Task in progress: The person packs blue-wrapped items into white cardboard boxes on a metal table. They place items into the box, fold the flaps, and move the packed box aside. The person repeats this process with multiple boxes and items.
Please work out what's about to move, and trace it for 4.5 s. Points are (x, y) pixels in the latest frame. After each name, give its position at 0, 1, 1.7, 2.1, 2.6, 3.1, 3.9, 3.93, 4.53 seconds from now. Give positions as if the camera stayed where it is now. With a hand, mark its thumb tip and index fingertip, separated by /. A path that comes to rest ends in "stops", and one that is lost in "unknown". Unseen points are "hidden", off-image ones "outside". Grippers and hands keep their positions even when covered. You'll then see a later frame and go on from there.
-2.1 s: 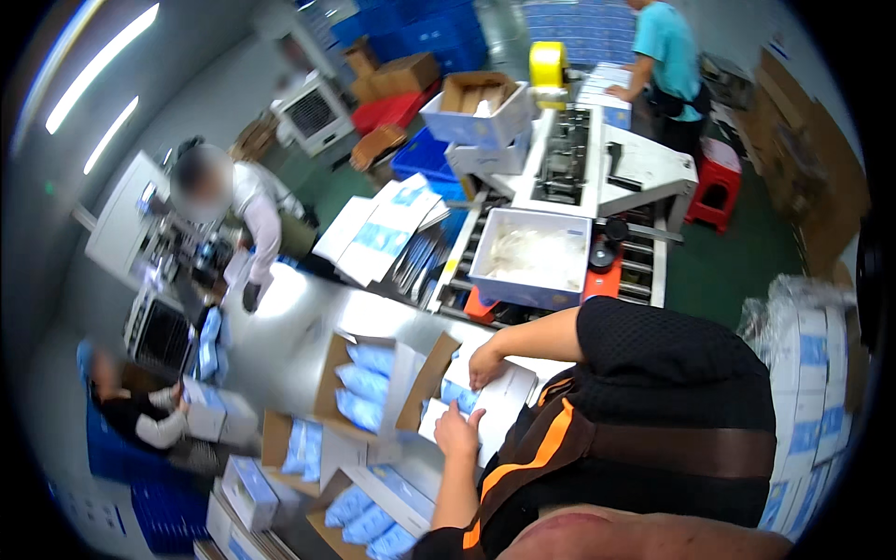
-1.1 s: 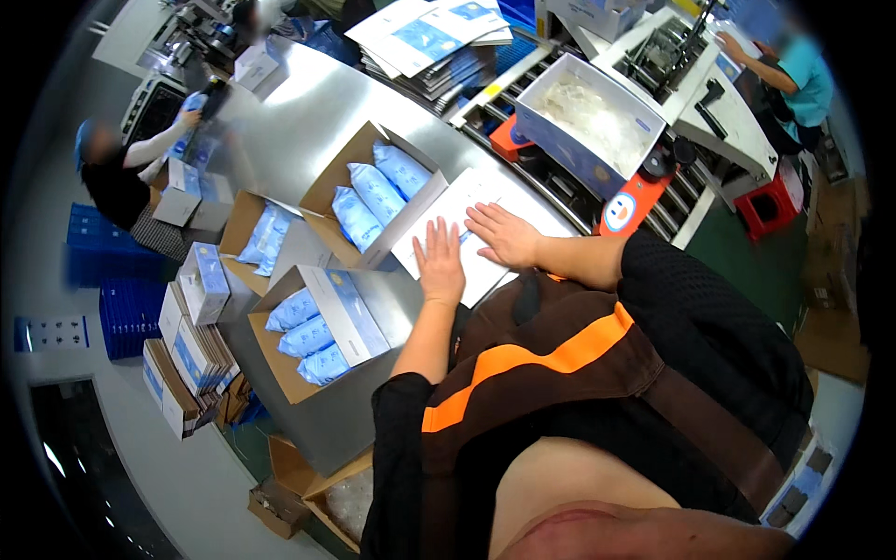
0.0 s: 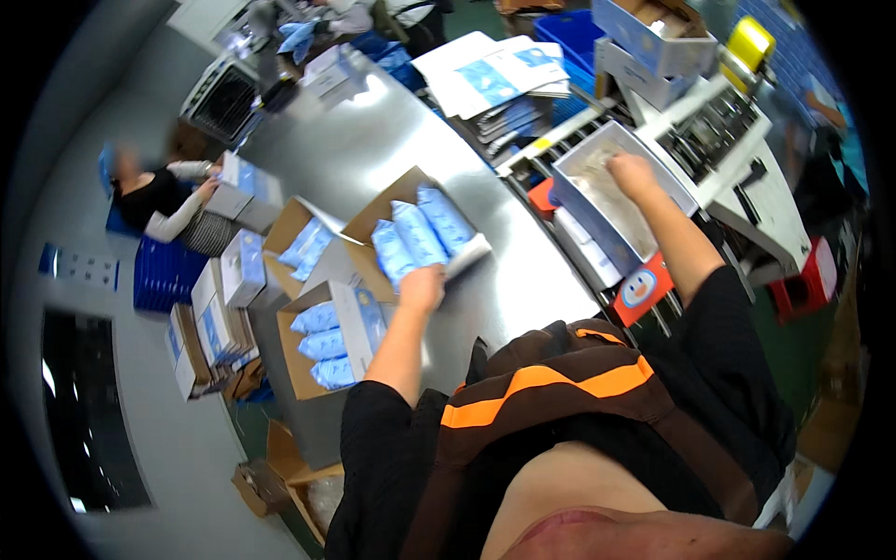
white cardboard box of blue packs: (417, 235) (472, 307) (471, 310) (471, 310) (468, 300) (477, 305) (547, 274) (549, 271) (590, 246)
left hand: (445, 277)/(441, 274) (458, 293)/(451, 279) (413, 314)/(419, 318) (452, 348)/(417, 331) (480, 316)/(453, 310) (464, 319)/(452, 314) (519, 275)/(506, 293) (525, 269)/(513, 287) (370, 353)/(363, 355)
right hand: (615, 171)/(615, 167) (492, 275)/(487, 273) (470, 292)/(460, 286) (523, 252)/(534, 243) (454, 261)/(461, 255) (484, 312)/(471, 286) (563, 273)/(550, 251) (569, 266)/(557, 244) (665, 189)/(666, 183)

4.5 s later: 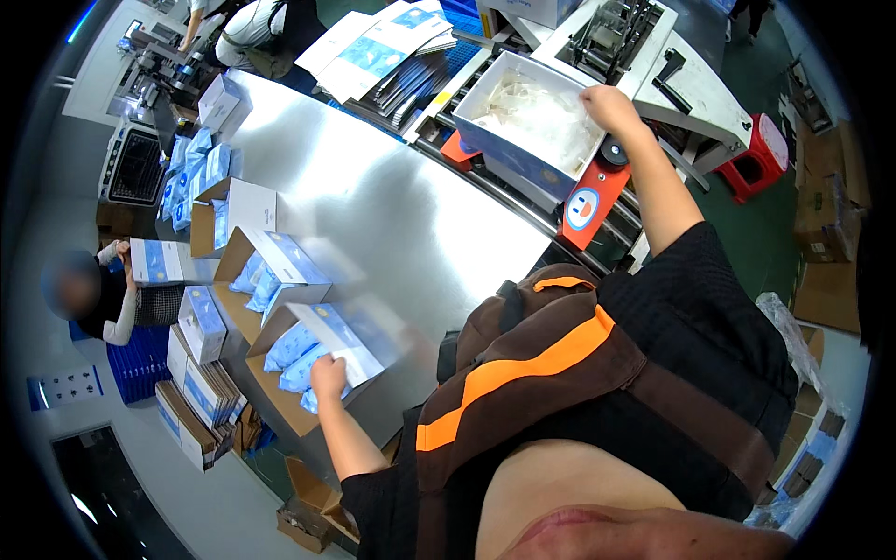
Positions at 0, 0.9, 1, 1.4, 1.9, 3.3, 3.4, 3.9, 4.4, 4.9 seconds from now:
white cardboard box of blue packs: (314, 361) (406, 285) (405, 278) (412, 279) (413, 266) (503, 211) (506, 207) (526, 175) hidden hidden
white cardboard box of blue packs: (269, 277) (269, 277) (269, 277) (269, 277) (269, 277) (269, 277) (269, 277) (297, 273) (429, 243) (427, 247)
left hand: (341, 358)/(336, 362) (425, 296)/(425, 281) (427, 294)/(414, 280) (459, 319)/(458, 313) (450, 312)/(391, 285) (546, 239)/(508, 192) (514, 228)/(483, 190) (323, 275)/(319, 288) (447, 232)/(454, 230) (434, 258)/(433, 244)
right hand: (583, 103)/(582, 97) (388, 259)/(377, 258) (404, 268)/(389, 271) (384, 204)/(384, 196) (444, 270)/(438, 246) (507, 201)/(496, 183) (502, 169)/(492, 159) (576, 110)/(571, 108) (485, 186)/(478, 187) (583, 93)/(576, 88)

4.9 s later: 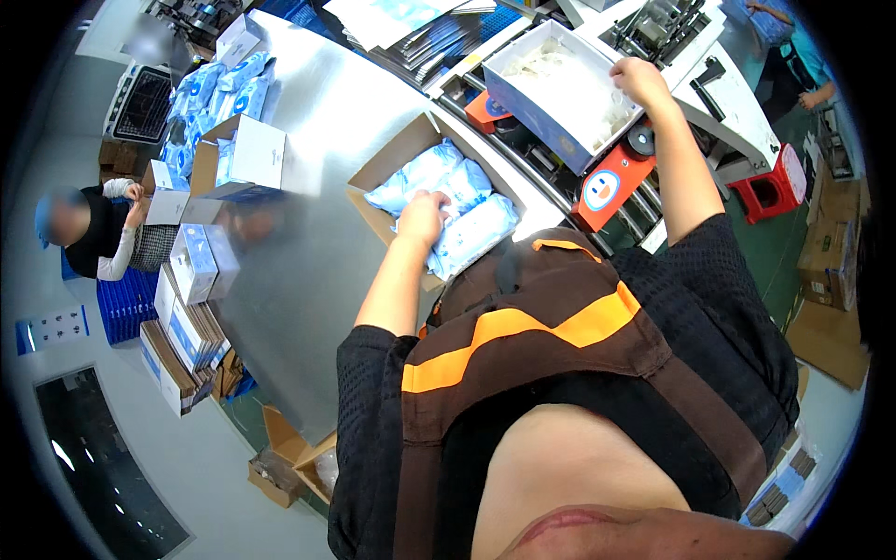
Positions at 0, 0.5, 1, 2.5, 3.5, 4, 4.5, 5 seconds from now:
white cardboard box of blue packs: (437, 203) (429, 206) (413, 231) (408, 250) hidden hidden hidden hidden
white cardboard box of blue packs: hidden hidden hidden (381, 103) (385, 96) (453, 205) stops
small clear plastic packet: (616, 78) (480, 106) hidden hidden hidden hidden hidden hidden
small clear plastic packet: hidden hidden hidden hidden hidden hidden (579, 61) (454, 158)
left hand: (442, 215)/(443, 201) (486, 251)/(493, 240) (431, 299)/(445, 292) (417, 310)/(388, 263) (434, 276)/(427, 271) (411, 243)/(384, 231) (394, 239)/(370, 225) (439, 214)/(434, 199)
right hand: (619, 78)/(613, 72) (486, 90)/(477, 84) (383, 163)/(379, 157) (422, 253)/(406, 230) (417, 126)/(412, 121) (519, 91)/(507, 77) (572, 52)/(571, 55) (453, 150)/(451, 150)

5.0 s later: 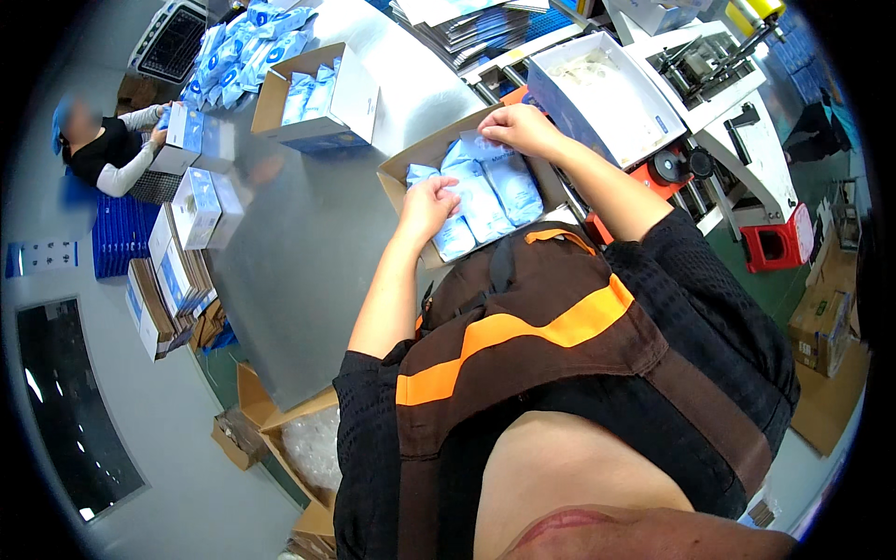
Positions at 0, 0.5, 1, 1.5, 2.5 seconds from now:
white cardboard box of blue packs: (316, 99) (316, 99) (316, 99) (316, 99) (355, 138)
left hand: (457, 198)/(454, 182) (429, 220)/(371, 198) (478, 203)/(457, 186) (469, 220)/(450, 183) (362, 198)/(357, 201)
right hand: (484, 137)/(481, 136) (531, 142)/(528, 117) (436, 135)/(432, 130) (484, 203)/(472, 181) (620, 144)/(628, 127)

